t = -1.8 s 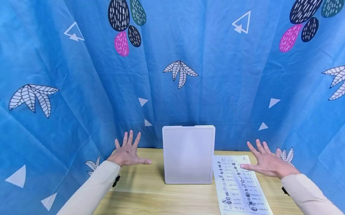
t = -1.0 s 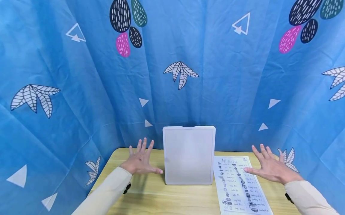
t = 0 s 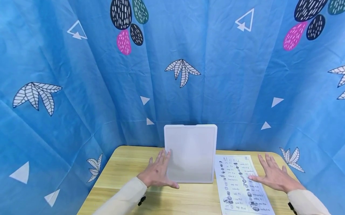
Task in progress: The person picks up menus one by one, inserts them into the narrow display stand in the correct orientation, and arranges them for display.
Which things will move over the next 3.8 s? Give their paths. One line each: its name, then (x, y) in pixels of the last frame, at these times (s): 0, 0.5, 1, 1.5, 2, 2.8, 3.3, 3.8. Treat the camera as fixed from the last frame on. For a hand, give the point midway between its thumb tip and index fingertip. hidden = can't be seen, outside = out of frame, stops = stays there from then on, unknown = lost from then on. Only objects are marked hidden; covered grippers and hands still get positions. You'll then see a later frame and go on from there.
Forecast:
left hand: (172, 167) (179, 171) (189, 176) (200, 178) (209, 182) (217, 187) (221, 186) (222, 190)
right hand: (254, 166) (255, 168) (257, 169) (257, 171) (255, 173) (254, 177) (255, 179) (254, 180)

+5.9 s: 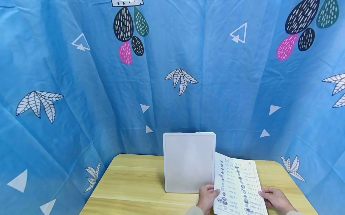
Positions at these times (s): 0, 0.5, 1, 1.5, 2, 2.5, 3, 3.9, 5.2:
white paper menu sheet: (238, 187) (238, 178) (240, 168) (240, 161) (238, 154) (230, 146) (223, 138) (212, 121) (198, 102)
left hand: (218, 191) (216, 181) (215, 171) (213, 163) (209, 157) (201, 150) (193, 143) (182, 130) (168, 111)
right hand: (257, 195) (258, 187) (260, 178) (260, 170) (258, 163) (250, 156) (243, 149) (232, 134) (216, 115)

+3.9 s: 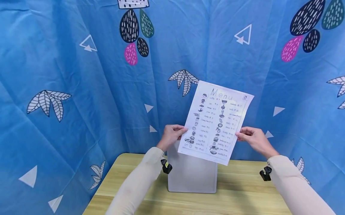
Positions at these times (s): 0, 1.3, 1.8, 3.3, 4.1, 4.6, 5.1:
white paper menu sheet: (215, 122) (202, 102) (199, 95) (200, 93) (199, 98) (199, 100) (196, 101)
left hand: (185, 130) (172, 111) (169, 105) (170, 104) (171, 111) (171, 111) (170, 115)
right hand: (235, 134) (219, 115) (216, 109) (216, 107) (217, 110) stops

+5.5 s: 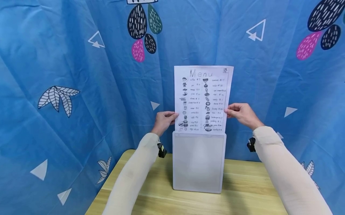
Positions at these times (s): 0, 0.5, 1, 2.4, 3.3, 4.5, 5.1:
white paper menu sheet: (202, 102) (202, 103) (201, 105) (201, 113) (200, 115) (201, 119) (200, 120)
left hand: (176, 114) (175, 108) (173, 102) (174, 110) (174, 113) (174, 116) (173, 108)

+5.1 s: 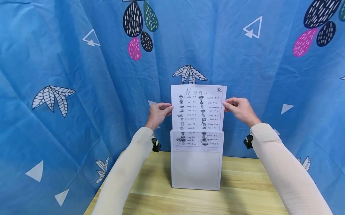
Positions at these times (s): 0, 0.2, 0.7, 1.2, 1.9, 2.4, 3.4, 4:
white paper menu sheet: (198, 119) (198, 120) (198, 122) (198, 124) (198, 126) (198, 127) stops
left hand: (170, 106) (170, 107) (170, 108) (170, 111) (171, 113) (171, 115) (171, 116) (171, 105)
right hand: (222, 104) (222, 103) (222, 105) (222, 108) (222, 109) (222, 111) (222, 108) (223, 107)

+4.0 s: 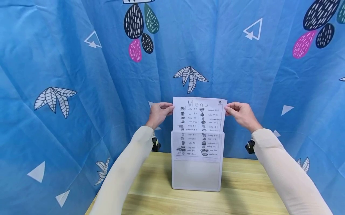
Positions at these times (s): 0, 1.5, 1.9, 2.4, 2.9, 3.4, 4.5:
white paper menu sheet: (199, 130) (198, 135) (198, 138) (198, 139) (198, 140) (198, 141) (197, 144)
left hand: (171, 106) (171, 109) (171, 110) (172, 112) stops
right hand: (224, 108) (223, 110) (223, 112) (223, 114) stops

